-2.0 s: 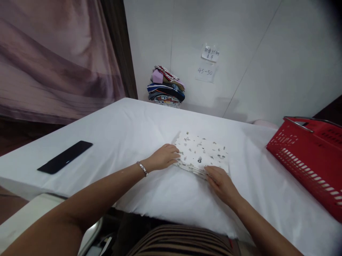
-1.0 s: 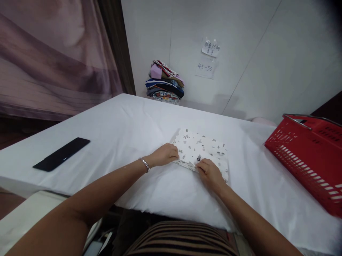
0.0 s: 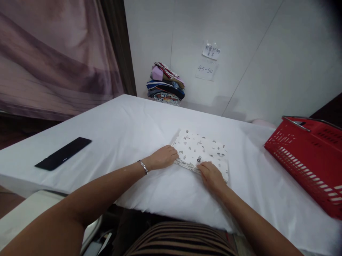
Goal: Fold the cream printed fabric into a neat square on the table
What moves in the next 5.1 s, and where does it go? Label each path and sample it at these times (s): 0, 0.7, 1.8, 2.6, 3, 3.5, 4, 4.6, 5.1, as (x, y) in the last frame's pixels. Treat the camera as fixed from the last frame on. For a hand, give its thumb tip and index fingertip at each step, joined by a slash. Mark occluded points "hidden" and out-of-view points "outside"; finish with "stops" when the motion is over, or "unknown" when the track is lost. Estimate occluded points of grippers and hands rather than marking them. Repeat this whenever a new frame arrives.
left hand: (174, 157)/(176, 161) (175, 160)/(177, 158) (191, 138)/(187, 131) (183, 134)/(177, 132) (182, 140)/(176, 141) (190, 156)/(189, 146) (189, 157)/(188, 148) (190, 142)/(186, 134) (189, 142)/(187, 134)
right hand: (202, 170)/(196, 168) (211, 176)/(204, 166) (208, 144)/(214, 139) (221, 154)/(227, 149) (222, 156)/(227, 145) (217, 165)/(218, 156) (215, 165)/(215, 156) (206, 142)/(209, 136) (209, 144)/(209, 138)

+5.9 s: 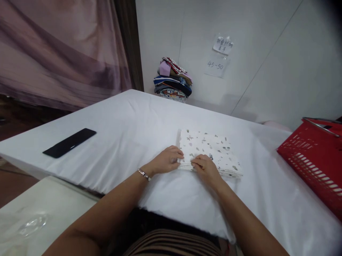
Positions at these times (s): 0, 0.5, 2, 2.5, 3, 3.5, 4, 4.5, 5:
left hand: (180, 164)/(186, 161) (181, 159)/(184, 161) (179, 165)/(183, 165) stops
right hand: (193, 163)/(190, 165) (193, 164)/(191, 166) (191, 167)/(188, 166) (191, 166)/(188, 165) (243, 161)/(241, 165) (235, 164)/(239, 171) (233, 165)/(239, 172) (232, 163)/(236, 171) (234, 164)/(235, 167)

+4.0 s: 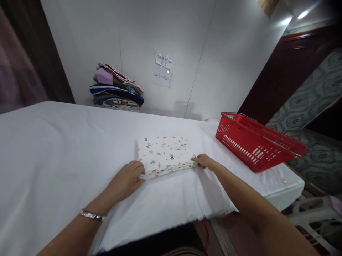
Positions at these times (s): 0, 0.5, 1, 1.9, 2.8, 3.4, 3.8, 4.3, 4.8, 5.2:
left hand: (142, 179)/(142, 179) (140, 179)/(142, 179) (142, 179)/(143, 178) (149, 178)/(148, 175) (161, 171)/(160, 172) (160, 174)/(160, 174) stops
right hand: (191, 159)/(196, 163) (190, 158)/(194, 162) (192, 158)/(193, 160) (190, 161)/(187, 160) (181, 166)/(177, 166) (182, 168)/(178, 167) (189, 167)/(184, 162) (191, 166)/(186, 163) (190, 165)/(188, 167) (191, 168)/(187, 167)

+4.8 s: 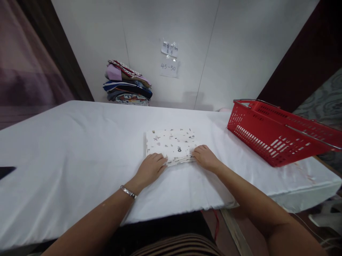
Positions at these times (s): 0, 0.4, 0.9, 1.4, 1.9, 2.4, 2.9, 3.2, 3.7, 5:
left hand: (165, 165)/(167, 163) (166, 165)/(168, 163) (165, 168)/(165, 168) (158, 175)/(162, 175) (144, 160)/(145, 166) (146, 164)/(146, 168) (145, 166)/(146, 169) (144, 167)/(145, 170) (142, 167)/(145, 171) (146, 134)/(150, 132)
right hand: (196, 156)/(194, 158) (197, 159)/(193, 158) (181, 168)/(173, 158) (167, 172)/(160, 160) (154, 165)/(152, 164) (152, 165)/(152, 168) (151, 165)/(152, 168) (149, 169)/(148, 170) (151, 174)/(148, 169) (154, 170)/(146, 168)

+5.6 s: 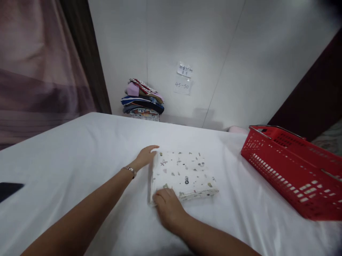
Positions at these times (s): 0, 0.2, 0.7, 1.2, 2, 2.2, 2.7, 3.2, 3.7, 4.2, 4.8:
cream printed fabric: (183, 174) (183, 174) (180, 176) (182, 176) (173, 174) (174, 173) (173, 175) (172, 173) (172, 175) (174, 176) (172, 182)
left hand: (158, 153)/(161, 149) (170, 166)/(170, 158) (171, 173)/(171, 164) (162, 170)/(157, 159) (153, 168)/(145, 153) (152, 170)/(144, 157) (146, 191)/(149, 190) (146, 190)/(149, 190) (140, 191)/(143, 195) (159, 198)/(159, 187) (159, 208)/(161, 183)
right hand: (159, 204)/(153, 201) (158, 206)/(152, 201) (188, 162)/(189, 153) unknown

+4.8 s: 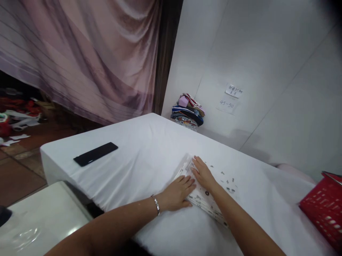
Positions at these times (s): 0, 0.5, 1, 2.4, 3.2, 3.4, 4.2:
cream printed fabric: (207, 190) (203, 188) (202, 185) (188, 168) stops
left hand: (192, 207)/(197, 186) (194, 208)/(197, 187) (178, 180)/(178, 165) (170, 180)/(175, 182) (169, 166)/(168, 169) (174, 165)/(170, 167) (173, 163)/(171, 163)
right hand: (193, 168)/(191, 160) (191, 159)/(192, 152) unknown

